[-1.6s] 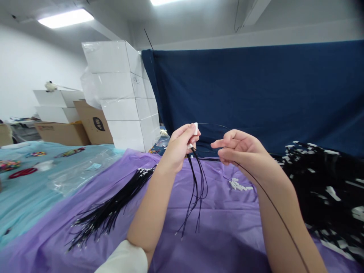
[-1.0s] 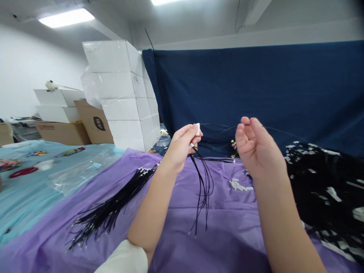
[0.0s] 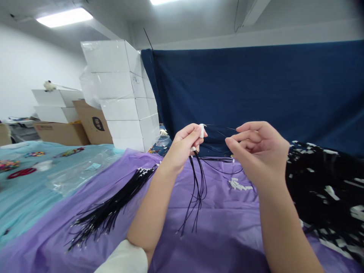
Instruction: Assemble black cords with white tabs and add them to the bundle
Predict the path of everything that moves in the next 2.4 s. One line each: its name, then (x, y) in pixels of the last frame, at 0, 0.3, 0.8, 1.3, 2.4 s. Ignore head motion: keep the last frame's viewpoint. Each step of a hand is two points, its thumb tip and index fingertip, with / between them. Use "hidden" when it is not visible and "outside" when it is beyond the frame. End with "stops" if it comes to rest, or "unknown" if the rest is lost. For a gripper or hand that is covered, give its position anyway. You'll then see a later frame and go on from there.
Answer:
left hand: (204, 125)/(206, 138) (204, 126)/(206, 137) (205, 127)/(209, 137) (211, 133)/(212, 139) (213, 135)/(209, 150)
right hand: (227, 140)/(238, 132) (228, 141)/(238, 132) (227, 143)/(238, 128) (235, 144)/(241, 131) (227, 143)/(230, 135)

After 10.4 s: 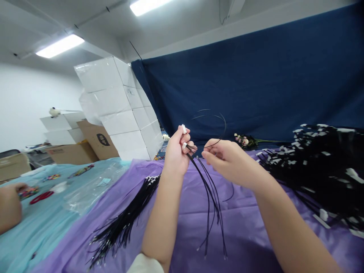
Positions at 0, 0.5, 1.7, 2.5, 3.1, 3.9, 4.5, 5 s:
black cord set with white tabs: (197, 159) (191, 156) (194, 156) (192, 158) (193, 160) (198, 163) (200, 165) (203, 167)
left hand: (182, 124)/(187, 132) (178, 122)/(182, 131) (188, 124)/(192, 132) (186, 124)/(189, 132) (191, 126)/(194, 127) (202, 135)/(204, 140) (203, 145)/(205, 148) (203, 148)/(204, 151)
right hand: (205, 154)/(207, 161) (237, 141)/(236, 145) (309, 106)/(302, 97) (315, 96)/(293, 88) (216, 141)/(209, 135) (220, 139)/(216, 140) (222, 144)/(217, 148) (221, 145)/(216, 149)

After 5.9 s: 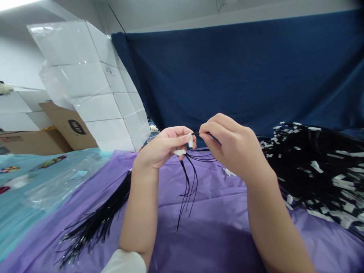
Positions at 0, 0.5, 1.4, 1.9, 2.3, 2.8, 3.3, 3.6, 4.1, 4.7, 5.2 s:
black cord set with white tabs: (190, 160) (190, 160) (191, 153) (192, 152) (192, 152) (191, 151) (193, 154) (194, 153) (193, 154) (201, 156) (208, 164)
left hand: (194, 137)/(195, 141) (195, 138)/(196, 142) (192, 124)/(190, 126) (187, 121)/(188, 123) (187, 121)/(189, 124) (185, 120)/(186, 122) (192, 124)/(192, 126) (197, 127)/(196, 131) (195, 124)/(194, 128) (205, 129)/(204, 132) (215, 144)/(212, 144)
right hand: (209, 134)/(203, 138) (210, 134)/(203, 140) (213, 137)/(208, 138) (200, 148)/(199, 153) (201, 148)/(202, 154) (201, 137)/(198, 141) (224, 108)/(217, 110) (281, 95)/(269, 93) (297, 82)/(270, 76) (252, 110)/(250, 112) (229, 141)/(232, 149)

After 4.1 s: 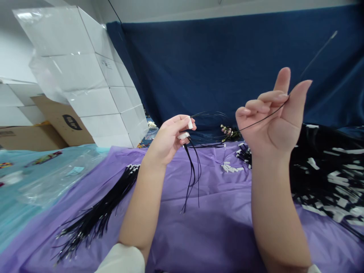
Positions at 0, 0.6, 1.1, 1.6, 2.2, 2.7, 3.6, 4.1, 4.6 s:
black cord set with white tabs: (192, 150) (200, 152) (207, 160) (205, 165) (208, 179) (210, 182) (211, 182) stops
left hand: (195, 119)/(193, 124) (205, 124)/(204, 127) (215, 139)/(211, 140) (210, 144)/(208, 146) (202, 160)/(201, 161) (201, 167)/(199, 166) (200, 168)/(199, 166) (200, 168)/(200, 167) (202, 169)/(202, 171)
right hand: (302, 75)/(273, 68) (254, 105)/(252, 106) (229, 136)/(231, 144) (221, 135)/(227, 144) (211, 157)/(212, 160) (212, 163)/(214, 167) (210, 165)/(213, 169) (209, 166)/(209, 168) (207, 169)/(204, 169)

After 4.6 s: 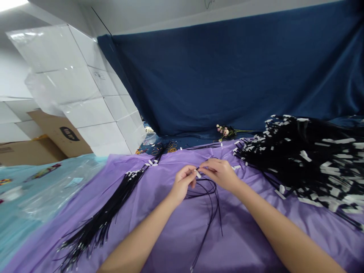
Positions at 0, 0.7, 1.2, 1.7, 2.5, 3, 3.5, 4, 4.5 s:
black cord set with white tabs: (209, 184) (208, 185) (202, 178) (198, 173) (191, 168) (189, 164) (191, 174) (192, 174) (195, 174)
left hand: (197, 171)/(197, 172) (199, 172)/(198, 174) (189, 167)/(189, 166) (183, 162)/(183, 163) (169, 156)/(169, 157) (165, 155)/(165, 156) (173, 158)/(173, 160) (177, 160)/(177, 162) (185, 166)/(185, 167)
right hand: (202, 170)/(199, 170) (201, 171)/(199, 172) (208, 160)/(210, 151) unknown

